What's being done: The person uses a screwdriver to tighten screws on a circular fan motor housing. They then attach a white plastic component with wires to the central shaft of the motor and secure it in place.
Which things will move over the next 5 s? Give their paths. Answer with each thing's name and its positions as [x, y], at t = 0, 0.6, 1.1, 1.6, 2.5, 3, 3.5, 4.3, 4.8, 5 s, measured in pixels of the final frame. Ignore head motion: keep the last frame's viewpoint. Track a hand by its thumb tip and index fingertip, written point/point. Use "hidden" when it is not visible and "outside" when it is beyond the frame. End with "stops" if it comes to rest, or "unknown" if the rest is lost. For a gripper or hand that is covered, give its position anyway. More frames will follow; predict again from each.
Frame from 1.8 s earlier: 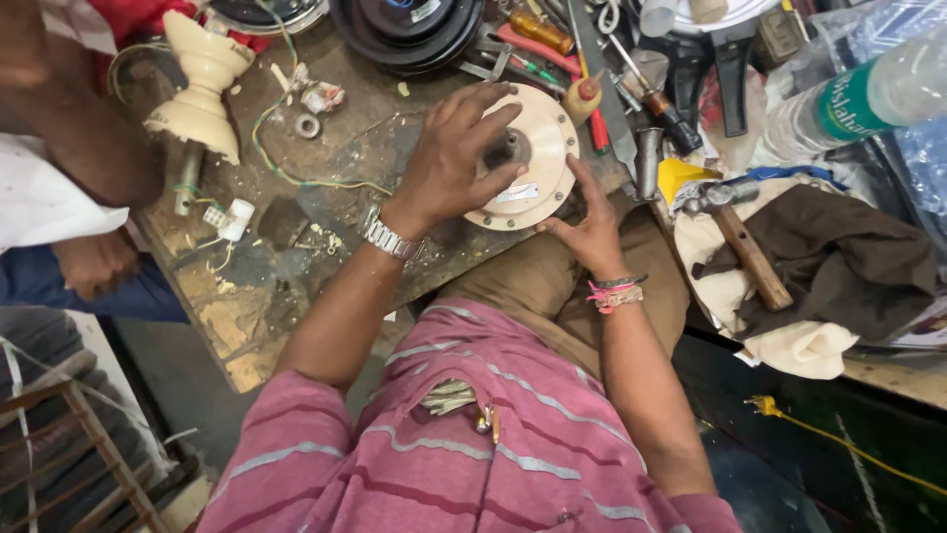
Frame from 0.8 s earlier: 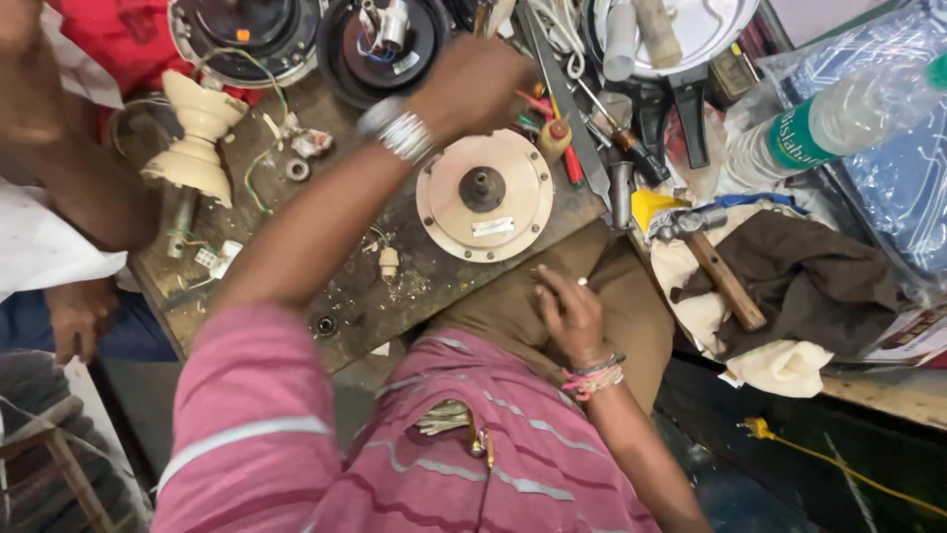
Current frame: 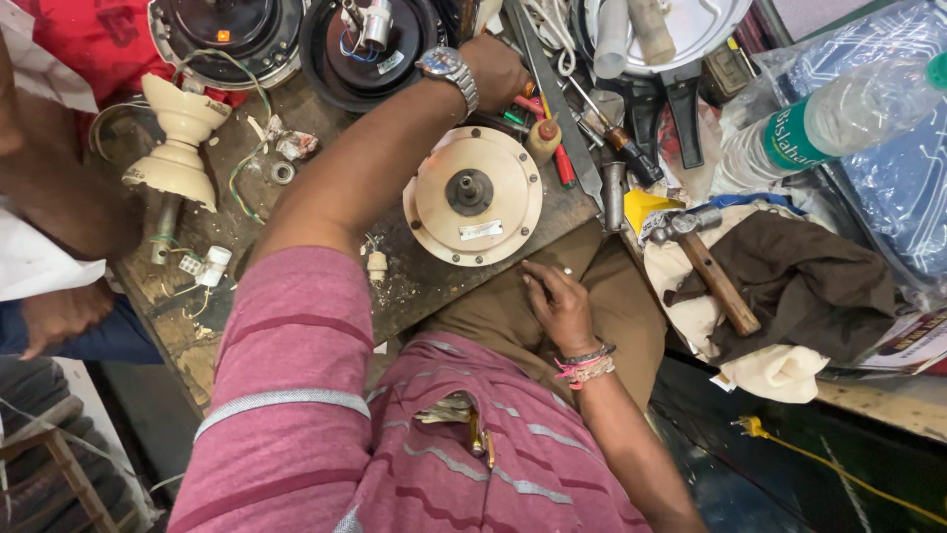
small green-handled screwdriver: [515, 120] [515, 120] [515, 120] [516, 110] [546, 197] [567, 256] [527, 265] [510, 280] [551, 238] [551, 244]
left hand: [505, 92]/[499, 90] [503, 96]/[497, 88] [508, 105]/[506, 92] [502, 95]/[505, 81] [470, 301]/[460, 299] [399, 201]/[378, 209] [475, 260]/[439, 158] [466, 259]/[432, 161] [453, 253]/[424, 193] [449, 205]/[438, 167]
right hand: [527, 279]/[526, 262] [524, 279]/[523, 264] [524, 284]/[523, 267] [532, 282]/[530, 268] [484, 307]/[465, 269] [573, 265]/[562, 256] [543, 271]/[542, 257] [520, 282]/[524, 264] [555, 246]/[559, 232] [554, 251]/[556, 238]

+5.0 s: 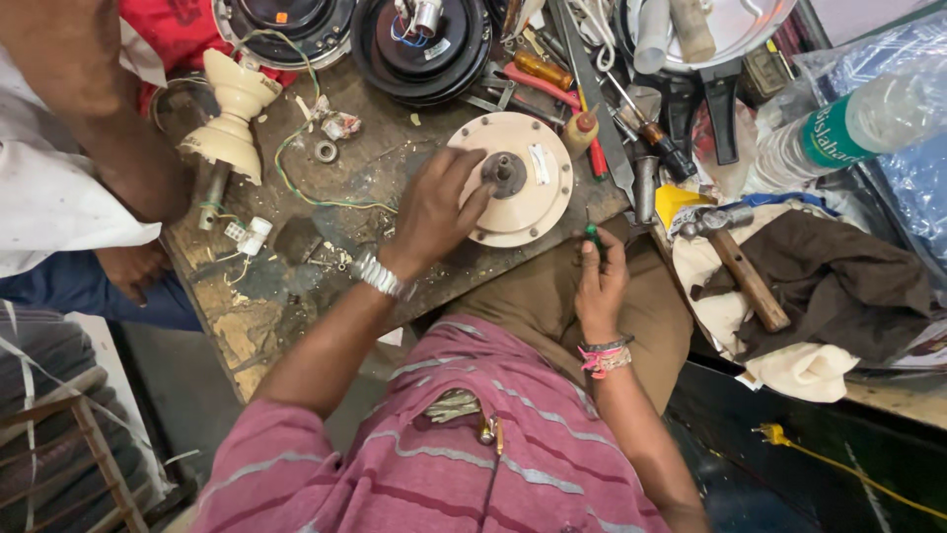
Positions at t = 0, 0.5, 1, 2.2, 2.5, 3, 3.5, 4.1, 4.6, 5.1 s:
small green-handled screwdriver: [590, 230] [584, 229] [573, 220] [546, 171] [542, 173] [546, 161] [528, 192] [552, 185] [542, 178] [558, 176]
left hand: [489, 190]/[482, 152] [503, 177]/[499, 159] [507, 172]/[502, 155] [501, 172]/[506, 155] [502, 174]/[508, 157] [501, 174]/[509, 158] [501, 175]/[505, 158] stops
right hand: [587, 244]/[590, 232] [588, 247]/[592, 227] [578, 228]/[584, 217] [533, 172]/[542, 161] [530, 181]/[537, 165] [536, 162]/[548, 149] [522, 193]/[534, 189] [528, 170]/[527, 185] [516, 177]/[518, 191] [541, 188]/[551, 168]

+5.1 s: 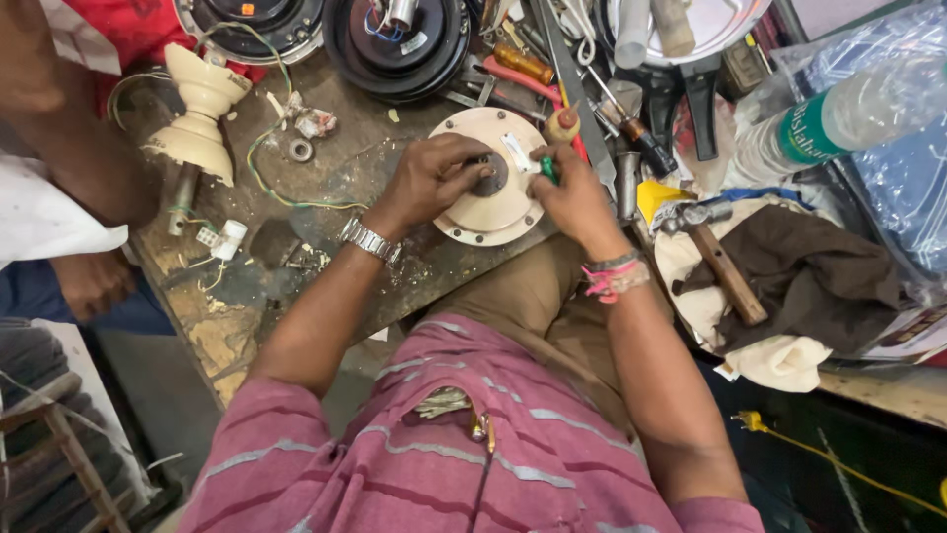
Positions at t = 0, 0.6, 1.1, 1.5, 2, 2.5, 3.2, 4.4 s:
small green-handled screwdriver: [545, 169] [526, 183] [522, 177] [531, 190] [555, 205] [638, 368] [514, 169] [507, 167]
left hand: [482, 172]/[485, 152] [484, 175]/[489, 156] [483, 176]/[492, 158] [482, 170]/[472, 144] [493, 182]/[479, 180] [484, 174]/[486, 177] [477, 171]/[482, 172] [472, 166]/[480, 172]
right hand: [528, 181]/[537, 161] [531, 183]/[537, 173] [518, 173]/[527, 167] [548, 184]/[551, 178] [574, 208]/[582, 199] [638, 398]/[667, 370] [491, 170]/[492, 143] [485, 172]/[482, 157]

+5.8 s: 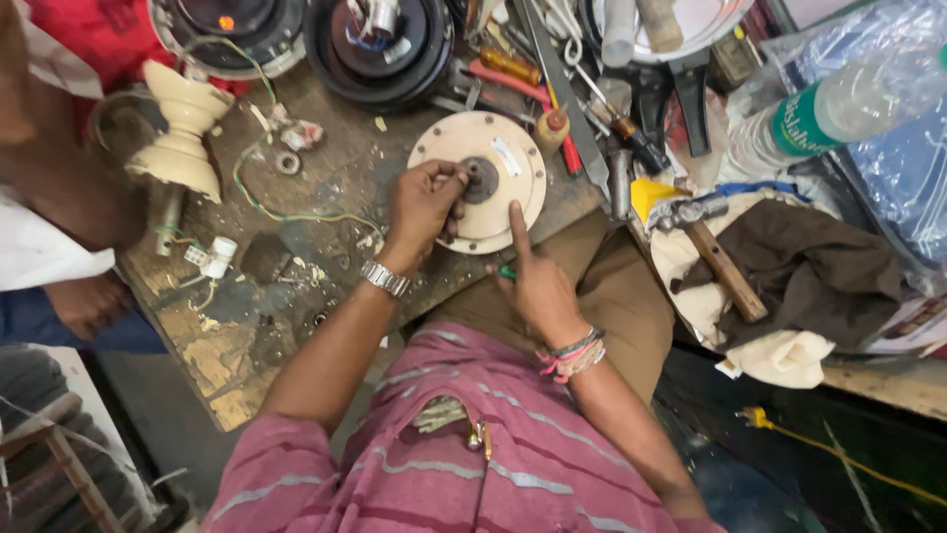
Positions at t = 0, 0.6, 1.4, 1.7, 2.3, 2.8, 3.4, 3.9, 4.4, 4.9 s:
small green-handled screwdriver: [507, 272] [534, 270] [533, 269] [536, 264] [770, 301] [561, 327] [647, 316] [732, 305] [526, 336] [587, 268]
fan downrod with cream canopies: [180, 139] [180, 139] [180, 139] [180, 139] [180, 139] [180, 139] [180, 139] [180, 139] [162, 156] [236, 136]
white capacitor with wired terminal block: [216, 258] [216, 258] [216, 258] [216, 258] [216, 258] [216, 258] [216, 258] [216, 258] [216, 258] [300, 238]
left hand: [464, 175]/[468, 177] [467, 185]/[460, 173] [464, 172]/[450, 194] [461, 178]/[450, 194] [356, 167]/[353, 157] [298, 227]/[295, 218] [323, 225]/[305, 236] [237, 259]/[230, 261] [202, 259]/[201, 243] [285, 234]/[282, 206]
right hand: [494, 271]/[522, 201] [523, 273]/[548, 201] [522, 273]/[550, 203] [525, 258]/[561, 197] [816, 251]/[946, 317] [553, 288]/[559, 263] [521, 304]/[504, 294] [691, 249]/[694, 232] [512, 308]/[480, 282] [552, 242]/[544, 207]

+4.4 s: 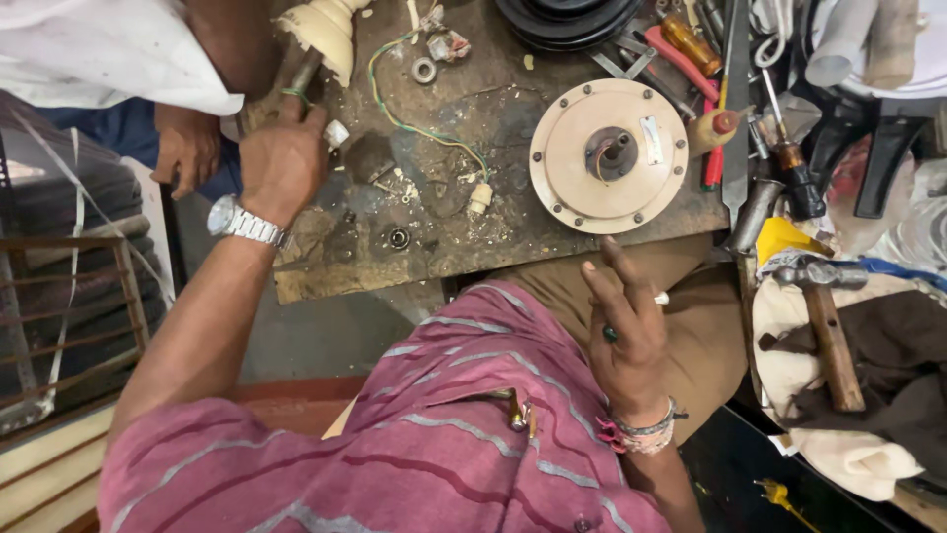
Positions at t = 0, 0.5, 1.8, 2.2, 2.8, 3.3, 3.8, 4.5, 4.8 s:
small green-handled screwdriver: [610, 333] [703, 291] [564, 233] [563, 231] [552, 252] [558, 280] [711, 275] [766, 194] [740, 202]
fan downrod with cream canopies: [326, 22] [401, 25] [436, 73] [443, 68] [440, 87] [451, 74] [706, 44] [723, 51] [753, 48]
white capacitor with wired terminal block: [334, 135] [417, 152] [518, 216] [516, 215] [499, 246] [516, 277] [655, 241] [717, 166] [690, 176]
left hand: [316, 139]/[320, 124] [403, 143]/[410, 114] [489, 177]/[487, 172] [487, 173]/[507, 187] [477, 152]/[486, 169] [469, 138]/[477, 124] [715, 45]/[695, 46] [702, 20]/[703, 23] [649, 126]/[622, 123]
right hand: [602, 300]/[587, 261] [676, 250]/[684, 211] [528, 218]/[534, 203] [538, 216]/[529, 208] [510, 245]/[510, 227] [515, 283]/[518, 262] [659, 255]/[677, 229] [746, 164]/[735, 150] [716, 177]/[708, 160]

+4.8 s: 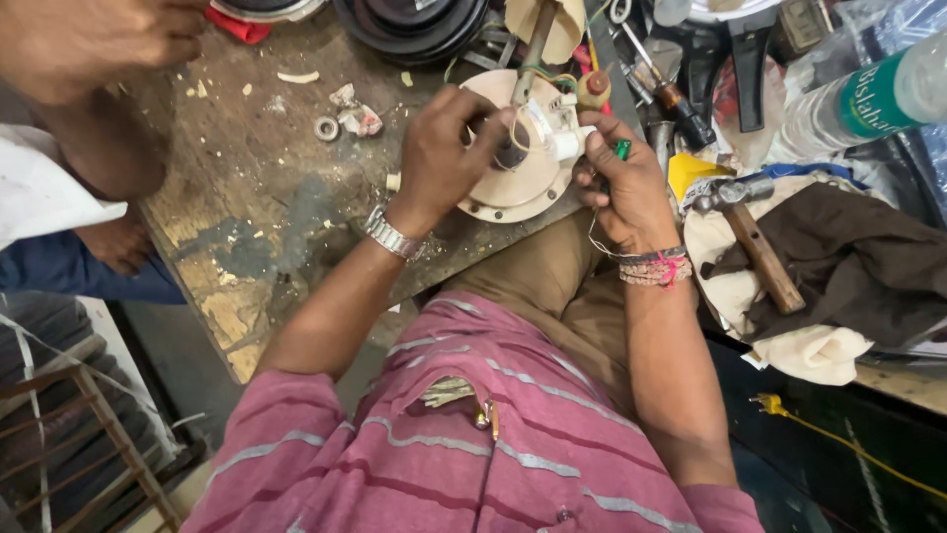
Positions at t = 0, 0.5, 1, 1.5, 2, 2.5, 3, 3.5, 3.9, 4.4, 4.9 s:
small green-handled screwdriver: [621, 151] [592, 174] [570, 185] [551, 176] [537, 191] [538, 188] [536, 187] [550, 222] [538, 241] [526, 224] [522, 225]
white capacitor with wired terminal block: [565, 142] [538, 170] [512, 174] [495, 147] [502, 159] [503, 157] [502, 160] [464, 143] stops
left hand: [508, 108]/[487, 112] [509, 138]/[491, 132] [494, 160]/[476, 146] [433, 115]/[424, 94] [508, 140]/[513, 127] [515, 138]/[511, 125] [512, 143]/[510, 128] [391, 155]/[394, 132] [243, 229]/[241, 221] [229, 234]/[226, 230] [327, 266]/[303, 223]
right hand: [592, 135]/[582, 122] [551, 178]/[553, 157] [525, 188]/[529, 169] [501, 168]/[519, 163] [494, 178]/[512, 170] [494, 175]/[510, 166] [494, 175]/[508, 161] [523, 199]/[530, 185] [513, 204]/[523, 183] [498, 213]/[520, 171] [497, 214]/[516, 167]

